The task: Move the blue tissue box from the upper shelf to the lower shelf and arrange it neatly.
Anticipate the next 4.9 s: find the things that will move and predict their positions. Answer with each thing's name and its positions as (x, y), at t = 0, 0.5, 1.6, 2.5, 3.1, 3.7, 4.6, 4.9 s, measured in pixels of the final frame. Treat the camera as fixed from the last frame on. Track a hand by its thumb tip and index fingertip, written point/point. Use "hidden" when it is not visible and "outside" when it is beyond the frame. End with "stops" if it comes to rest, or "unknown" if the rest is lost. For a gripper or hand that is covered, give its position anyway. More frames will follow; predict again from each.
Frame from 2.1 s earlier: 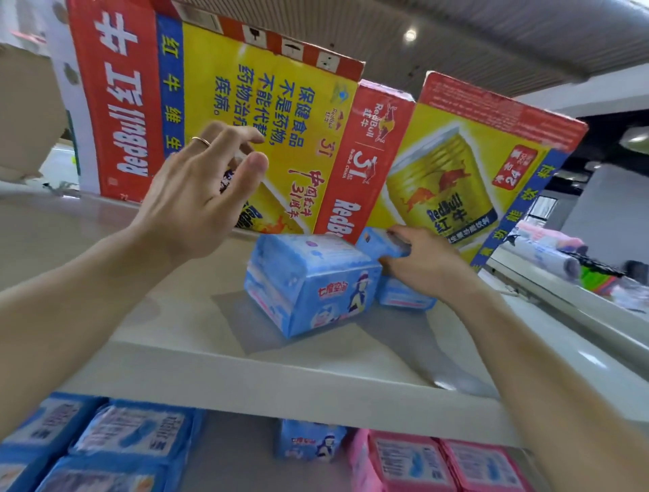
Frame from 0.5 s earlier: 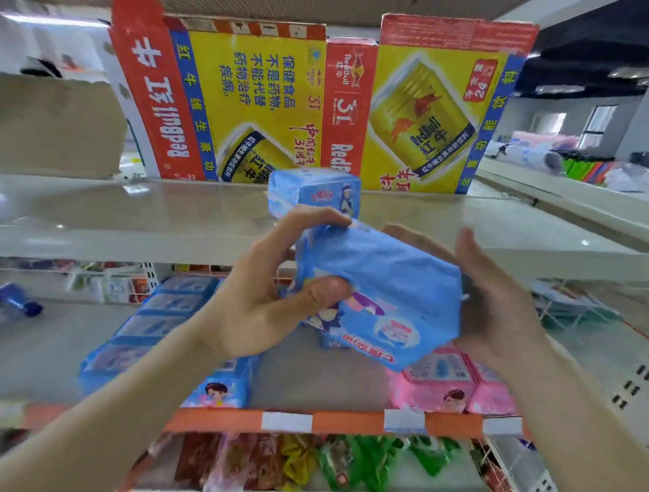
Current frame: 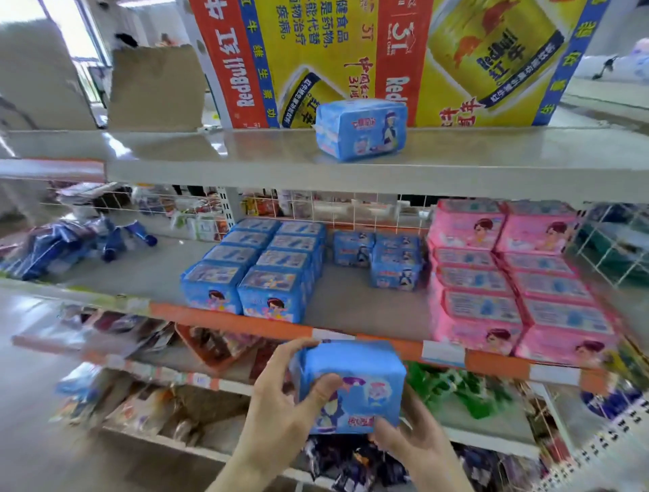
small blue tissue pack: (351, 387) (347, 363) (307, 301) (360, 283) (380, 300) (373, 284) (348, 264) (346, 267)
left hand: (337, 378)/(320, 345) (341, 352)/(335, 324) (296, 308)/(299, 285) (341, 286)/(337, 275) (356, 305)/(351, 291) (358, 291)/(348, 270) (340, 278)/(332, 250) (341, 283)/(337, 251)
right hand: (364, 446)/(375, 377) (367, 389)/(384, 359) (319, 329)/(350, 305) (377, 296)/(385, 272) (397, 304)/(402, 283) (385, 295)/(386, 285) (356, 276)/(366, 267) (371, 267)/(381, 244)

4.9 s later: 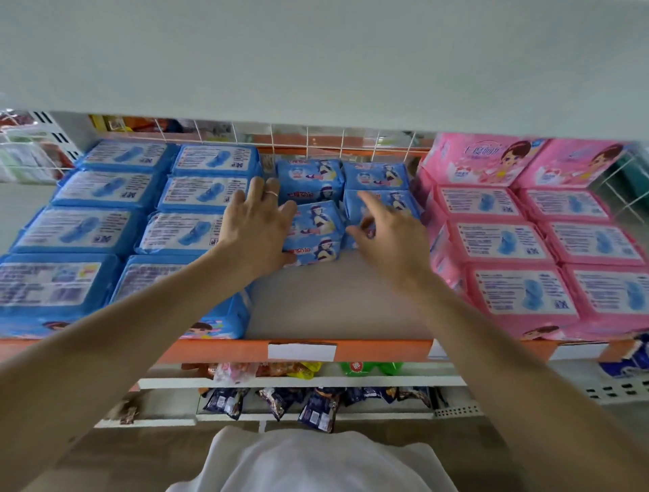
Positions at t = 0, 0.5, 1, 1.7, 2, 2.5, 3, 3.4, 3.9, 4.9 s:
small blue tissue pack: (309, 232) (312, 217) (312, 216) (314, 217) (317, 214) (312, 221) stops
left hand: (301, 255)/(287, 201) (309, 237)/(314, 184) (308, 236)/(318, 169) (323, 241)/(326, 167) (322, 235)/(327, 170) (332, 235)/(327, 179) (349, 294)/(334, 238) (294, 367)/(262, 308) (327, 461)/(257, 331) unknown
right hand: (348, 227)/(362, 187) (369, 247)/(364, 170) (362, 244)/(367, 171) (359, 241)/(363, 174) (354, 230)/(360, 170) (354, 251)/(364, 186) (379, 287)/(387, 219) (337, 351)/(329, 274) (368, 402)/(375, 281) unknown

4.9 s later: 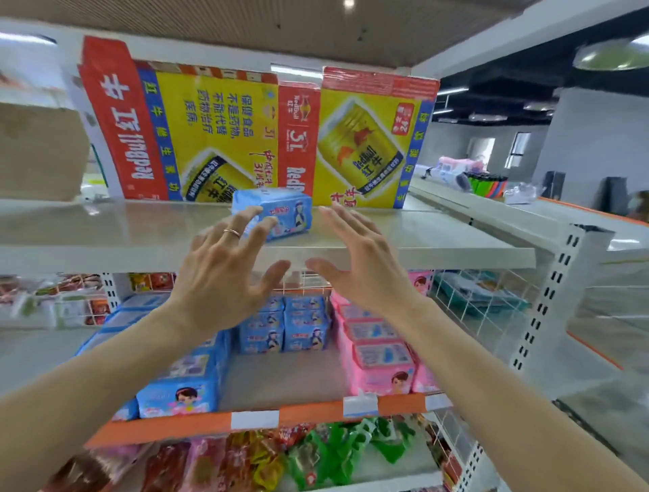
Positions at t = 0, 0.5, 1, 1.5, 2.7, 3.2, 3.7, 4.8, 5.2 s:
small blue tissue pack: (273, 212) (273, 212) (280, 213) (273, 184) (289, 198) (233, 265) (168, 335) (287, 371) (312, 367)
left hand: (288, 262)/(269, 224) (279, 225)/(258, 198) (268, 223)/(251, 188) (248, 213)/(236, 178) (253, 190)/(245, 198) (170, 253)/(171, 259) (127, 372)/(117, 322) (272, 406)/(257, 370) (299, 392)/(282, 354)
right hand: (306, 260)/(325, 206) (299, 219)/(309, 175) (295, 225)/(302, 170) (300, 211)/(323, 150) (322, 184)/(311, 179) (275, 252)/(267, 238) (205, 358)/(207, 318) (320, 399)/(317, 371) (340, 388)/(338, 356)

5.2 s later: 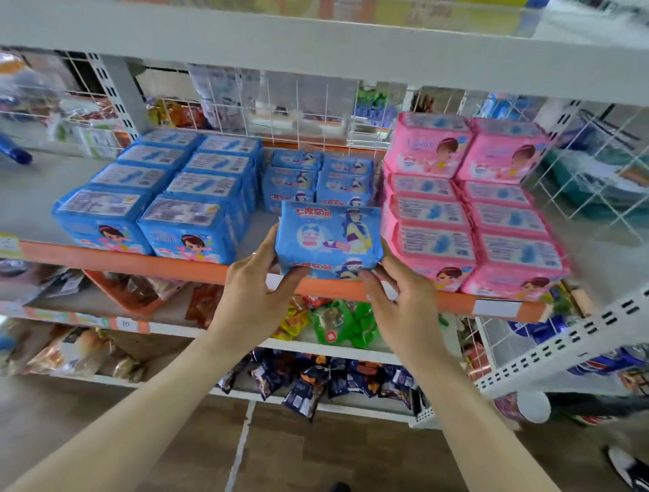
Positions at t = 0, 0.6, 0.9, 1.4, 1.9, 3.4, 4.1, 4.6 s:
small blue tissue pack: (329, 239) (333, 231) (340, 225) (346, 220) (345, 220) (333, 220) stops
left hand: (304, 265)/(288, 214) (313, 247)/(308, 217) (320, 238)/(315, 213) (327, 230)/(318, 208) (332, 236)/(316, 210) (307, 235)/(293, 209) (401, 309)/(400, 256) (394, 269)/(429, 234)
right hand: (361, 271)/(367, 231) (348, 256)/(357, 227) (353, 242)/(359, 225) (359, 237)/(362, 218) (353, 239)/(384, 211) (341, 230)/(333, 190) (445, 271)/(478, 204) (489, 290)/(488, 230)

